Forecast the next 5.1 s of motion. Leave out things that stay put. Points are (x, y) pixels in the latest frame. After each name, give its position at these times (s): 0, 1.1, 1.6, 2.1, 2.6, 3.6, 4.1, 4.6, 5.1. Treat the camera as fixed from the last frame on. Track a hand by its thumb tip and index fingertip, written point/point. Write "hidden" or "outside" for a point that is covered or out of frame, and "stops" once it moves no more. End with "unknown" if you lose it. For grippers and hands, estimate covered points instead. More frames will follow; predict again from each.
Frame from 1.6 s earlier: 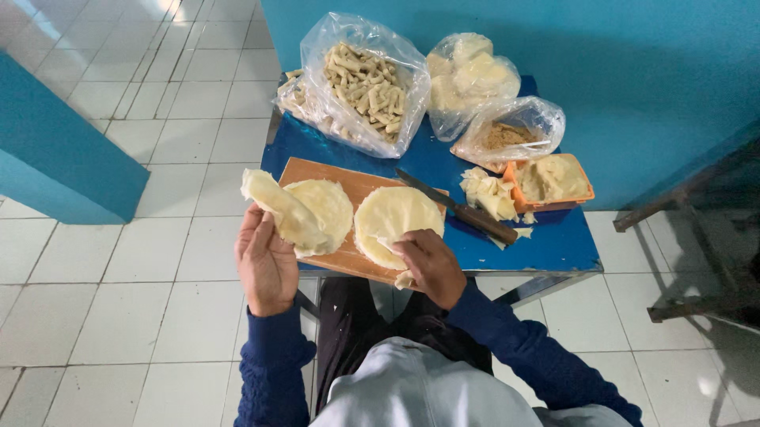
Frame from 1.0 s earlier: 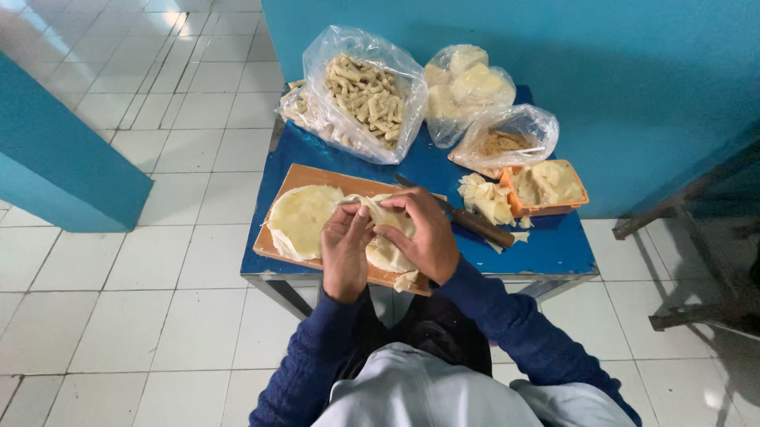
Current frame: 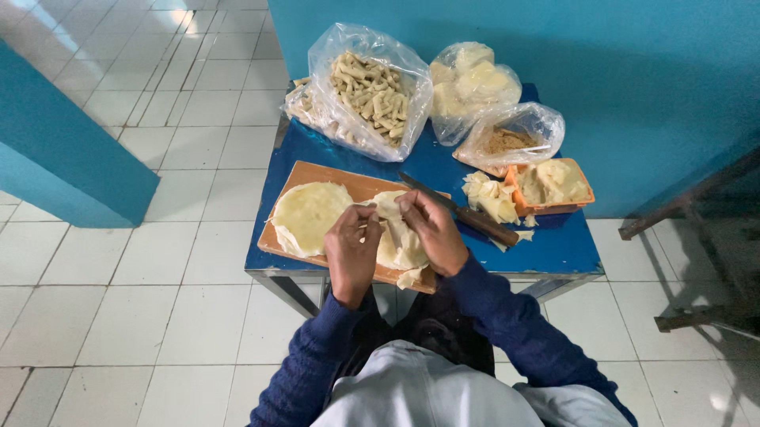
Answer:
thin pale dough wrapper: (393, 229) (387, 212) (390, 216) (391, 212) (324, 203) (317, 200) (402, 223) stops
thin pale dough wrapper: hidden (395, 187) (405, 191) (405, 193) (452, 205) (402, 223) hidden hidden hidden
left hand: (376, 216)/(377, 212) (386, 200)/(377, 205) (388, 188)/(377, 183) (374, 188)/(366, 189) (293, 177)/(300, 176) (297, 183)/(298, 180) (374, 211)/(378, 199) (372, 217)/(369, 202) (408, 251)/(405, 237)
right hand: (401, 206)/(396, 209) (410, 186)/(403, 179) (424, 181)/(413, 179) (406, 195)/(403, 193) (462, 178)/(451, 176) (398, 267)/(385, 255) (418, 212)/(407, 197) (426, 205)/(431, 201) (420, 207)/(423, 195)

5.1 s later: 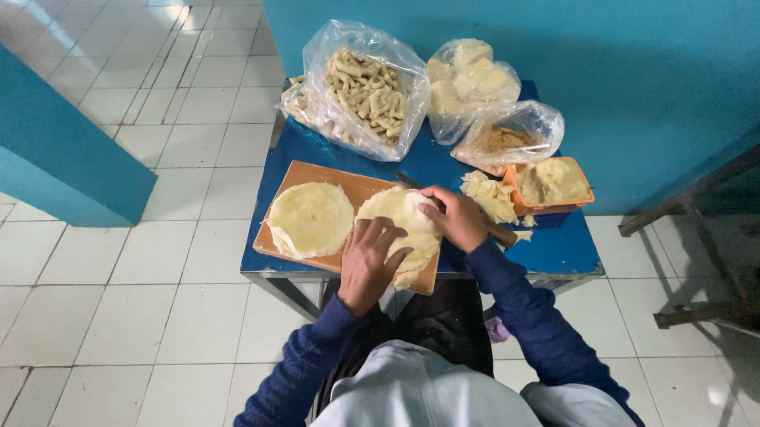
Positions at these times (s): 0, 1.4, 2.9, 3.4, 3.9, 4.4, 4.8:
thin pale dough wrapper: (401, 223) (408, 241) stops
stack of round dough wrappers: (310, 219) (311, 219) (439, 162) (487, 165) (463, 173) (470, 178) (470, 178)
thin pale dough wrapper: hidden hidden (407, 176) (382, 186) (362, 170) (378, 168) (374, 166)
left hand: (406, 251)/(403, 238) (292, 234)/(275, 237) (388, 172)/(394, 159) (340, 165)/(340, 160) (349, 170)/(356, 147) (385, 190)/(383, 161) (392, 189)/(381, 161)
right hand: (419, 207)/(421, 195) (350, 240)/(341, 229) (472, 153)/(464, 150) (533, 139)/(524, 134) (441, 185)/(435, 176) (400, 183)/(399, 172) (397, 192)/(397, 178)

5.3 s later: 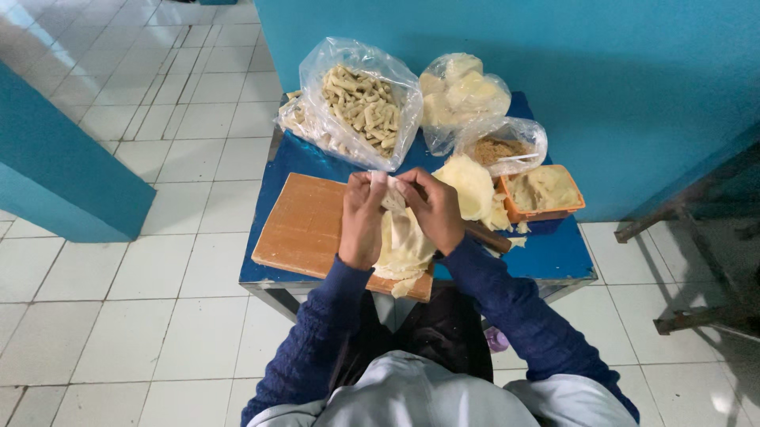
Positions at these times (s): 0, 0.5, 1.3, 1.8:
right hand: (401, 185)/(399, 186) (416, 176)/(402, 175) (398, 175)/(392, 173) (400, 179)/(394, 176)

